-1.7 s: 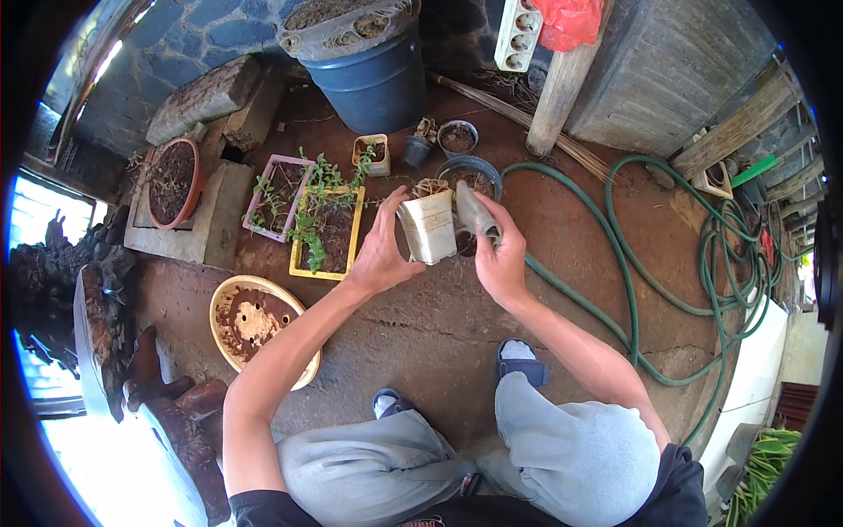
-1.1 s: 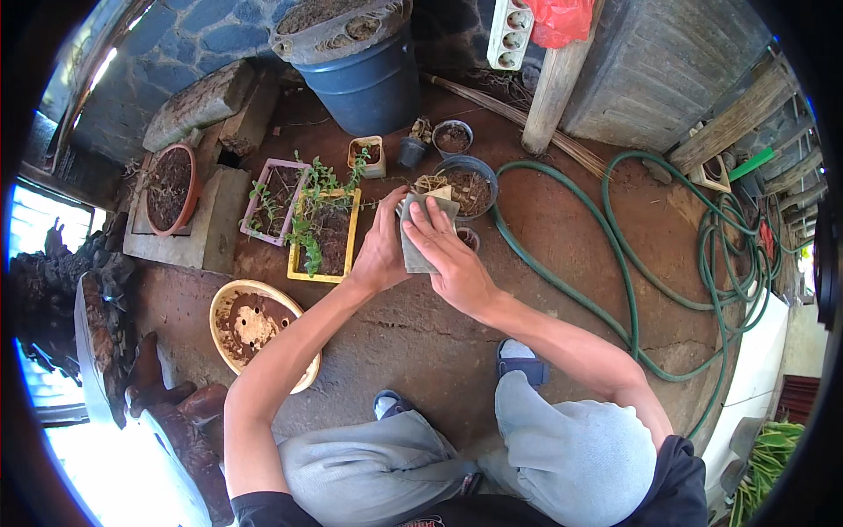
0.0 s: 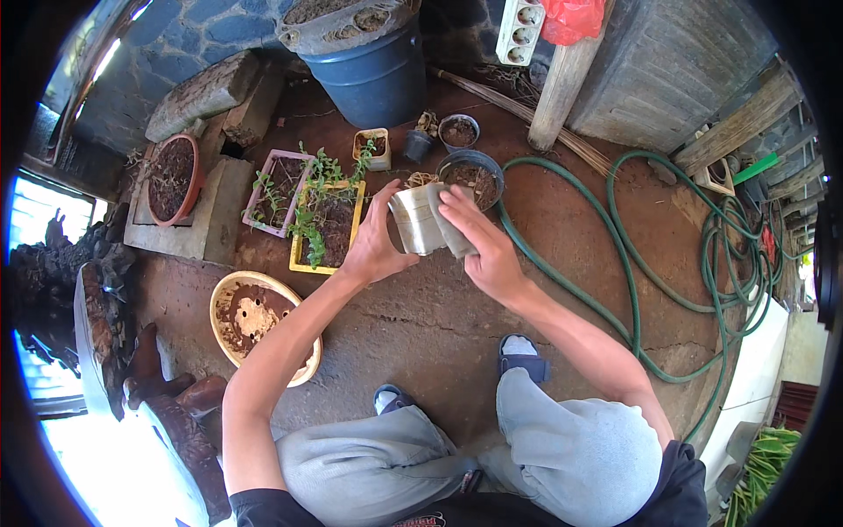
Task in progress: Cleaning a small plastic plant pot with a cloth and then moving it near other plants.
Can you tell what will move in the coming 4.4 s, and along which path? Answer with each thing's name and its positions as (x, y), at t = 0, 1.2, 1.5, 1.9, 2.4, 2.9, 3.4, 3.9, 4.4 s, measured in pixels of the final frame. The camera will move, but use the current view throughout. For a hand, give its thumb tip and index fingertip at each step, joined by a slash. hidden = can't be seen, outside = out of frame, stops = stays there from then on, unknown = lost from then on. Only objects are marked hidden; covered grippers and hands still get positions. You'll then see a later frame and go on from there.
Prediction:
gray cloth: (452, 221) (434, 255) (413, 234) (451, 224) (450, 258) (462, 245) (468, 229) (455, 239) (447, 248)
right hand: (462, 245)/(437, 209) (449, 270)/(419, 242) (433, 262)/(404, 242) (461, 243)/(437, 218) (459, 268)/(440, 236) (458, 223)/(441, 222) (443, 231)/(455, 206) (456, 252)/(448, 214) (447, 263)/(426, 243)

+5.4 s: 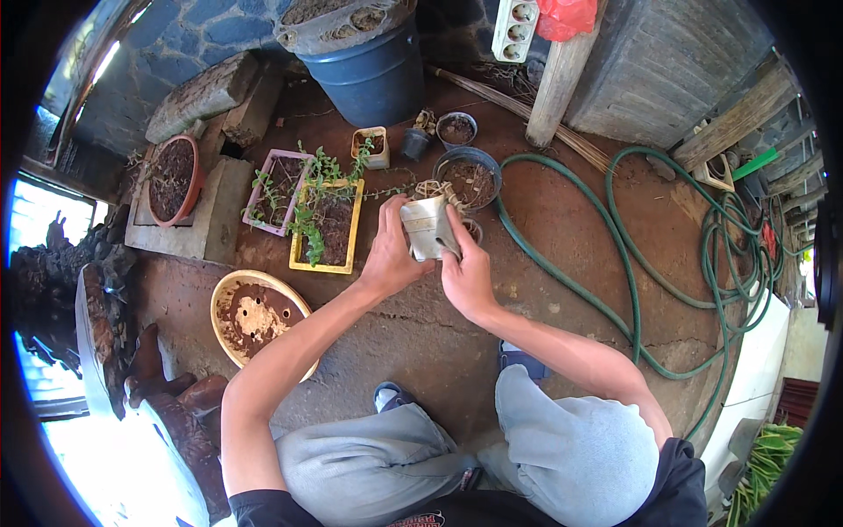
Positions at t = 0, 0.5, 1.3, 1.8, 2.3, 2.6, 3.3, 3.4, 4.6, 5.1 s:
small white square plant pot: (427, 227) (415, 219) (407, 213) (430, 221) (428, 217) (420, 212) (416, 211) (417, 213) (427, 211) (424, 209)
gray cloth: (448, 232) (440, 248) (436, 250) (468, 224) (463, 226) (466, 204) (446, 231) (450, 235) (466, 213) (446, 205)
left hand: (432, 260)/(405, 198) (424, 257)/(396, 196) (419, 249)/(385, 188) (430, 259)/(405, 185) (426, 253)/(406, 177) (421, 251)/(392, 181) (422, 248)/(391, 180) (422, 250)/(392, 180) (425, 250)/(396, 172) (430, 245)/(401, 172)
right hand: (447, 254)/(450, 207) (454, 263)/(423, 238) (448, 266)/(430, 225) (464, 213)/(453, 208) (452, 228)/(454, 207) (461, 218)/(459, 184) (467, 254)/(433, 240) (469, 254)/(438, 240) (455, 215)/(451, 198) (459, 225)/(438, 188)

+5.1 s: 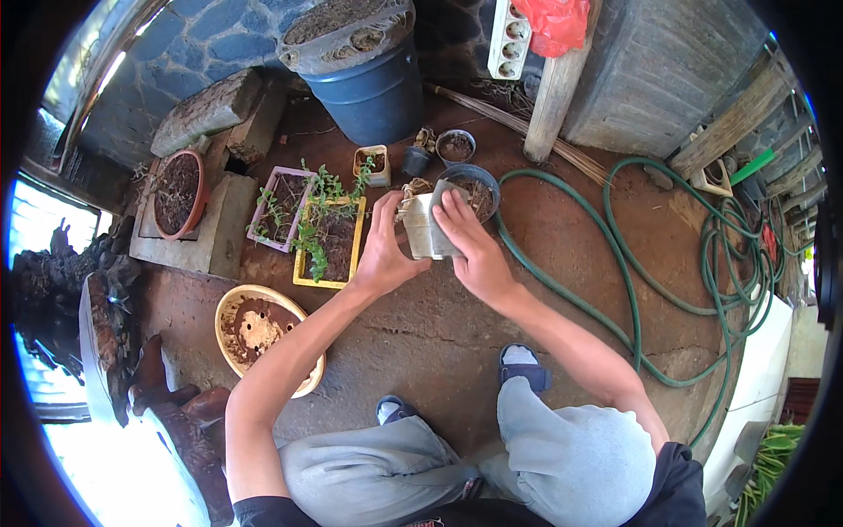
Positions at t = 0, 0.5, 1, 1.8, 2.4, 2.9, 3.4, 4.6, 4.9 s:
small white square plant pot: (423, 225) (415, 219) (423, 222) (422, 223) (423, 223) (412, 225) (410, 225) (445, 236) (430, 231)
gray cloth: (444, 221) (448, 250) (446, 223) (439, 234) (458, 216) (458, 229) (452, 244) (480, 239) (469, 235)
left hand: (429, 261)/(400, 190) (418, 249)/(391, 187) (427, 258)/(394, 190) (431, 262)/(393, 195) (428, 260)/(388, 196) (419, 260)/(387, 199) (417, 261)/(382, 200) (429, 270)/(418, 195) (428, 265)/(412, 190)
right hand: (457, 241)/(435, 206) (462, 263)/(438, 237) (458, 248)/(440, 211) (449, 252)/(435, 217) (465, 237)/(451, 193) (465, 254)/(453, 216) (458, 265)/(443, 231) (457, 237)/(465, 219) (449, 234)/(456, 218)

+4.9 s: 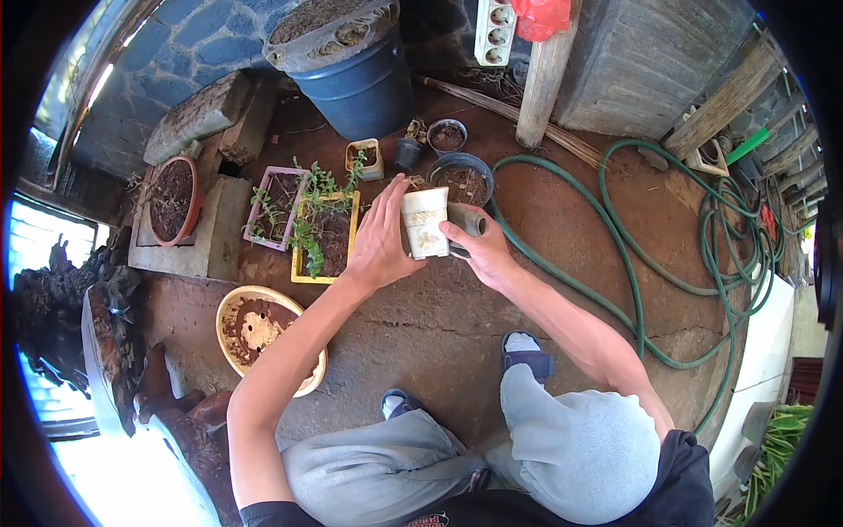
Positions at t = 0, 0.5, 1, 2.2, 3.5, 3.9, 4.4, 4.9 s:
small white square plant pot: (425, 221) (422, 218) (420, 231) (408, 223) (417, 222) stops
gray cloth: (465, 224) (459, 210) (434, 232) (452, 227) (453, 219) (455, 243) (455, 226) (452, 223)
left hand: (424, 255)/(405, 181) (420, 253)/(398, 183) (423, 266)/(412, 200) (414, 258)/(382, 188) (423, 254)/(390, 185) (424, 253)/(394, 181) (415, 248)/(388, 176) (418, 254)/(391, 187)
right hand: (444, 224)/(450, 207) (450, 214)/(447, 193) (450, 252)/(430, 212) (459, 237)/(454, 213) (453, 214)/(447, 196) (452, 225)/(433, 219) (447, 225)/(440, 212) (448, 250)/(426, 224)

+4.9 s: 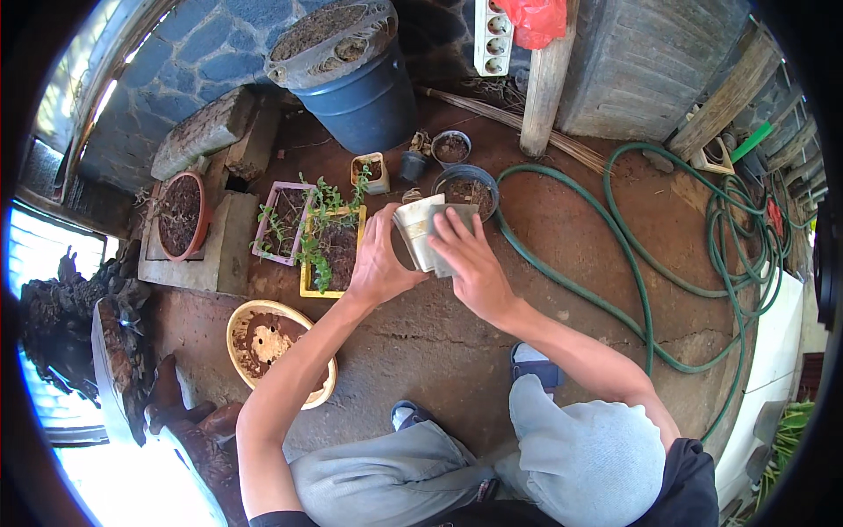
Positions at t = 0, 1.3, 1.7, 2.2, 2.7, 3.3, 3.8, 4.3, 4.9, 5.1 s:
small white square plant pot: (420, 231) (423, 245) (452, 269) (444, 245) (430, 261) (443, 259) (433, 250) (421, 241) (430, 253) (432, 240)
gray cloth: (454, 237) (461, 258) (477, 281) (473, 257) (468, 249) (476, 269) (478, 236) (467, 256) (472, 241) (473, 234)
left hand: (423, 268)/(393, 203) (426, 279)/(394, 215) (420, 295)/(443, 251) (452, 275)/(425, 213) (439, 289)/(420, 234) (444, 291)/(432, 230) (443, 280)/(422, 227) (428, 268)/(402, 216) (436, 284)/(422, 226) (431, 255)/(416, 218)
right hand: (452, 264)/(429, 239) (460, 254)/(452, 235) (475, 234)/(446, 240) (485, 212)/(453, 213) (460, 253)/(456, 241) (463, 262)/(455, 249) (481, 243)/(472, 229) (471, 260)/(456, 238) (466, 246)/(453, 234) (470, 240)/(462, 226)

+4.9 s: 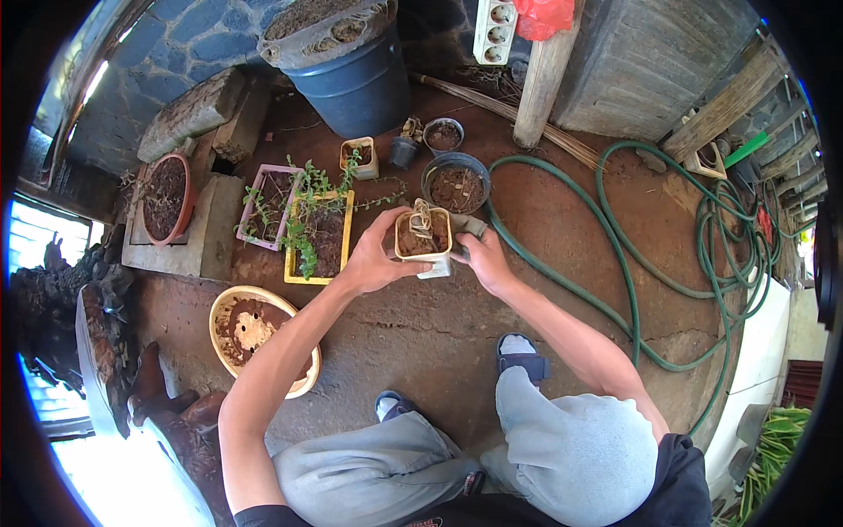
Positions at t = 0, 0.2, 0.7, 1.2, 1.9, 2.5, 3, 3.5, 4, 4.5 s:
small white square plant pot: (424, 240) (426, 227) (420, 234) (405, 223) (415, 226) (416, 233) (412, 228) (410, 230) (414, 229) (415, 223)
gray cloth: (466, 229) (468, 222) (455, 230) (430, 268) (453, 231) (453, 246) (452, 220) (456, 239) (455, 224) (453, 222)
left hand: (429, 271)/(416, 212) (425, 241)/(411, 203) (423, 231)/(409, 213) (407, 220)/(399, 210) (411, 219)/(407, 208) (411, 225)/(409, 212) (401, 215)/(395, 210) (396, 214)/(399, 207) (396, 215)/(410, 210) (426, 230)/(411, 211)
right hand: (460, 234)/(448, 221) (465, 228)/(457, 214) (456, 239)/(451, 216) (449, 288)/(416, 258) (453, 245)/(447, 209) (447, 251)/(438, 228) (454, 240)/(448, 202) (459, 252)/(454, 227) (450, 232)/(445, 206) (452, 220)/(449, 191)

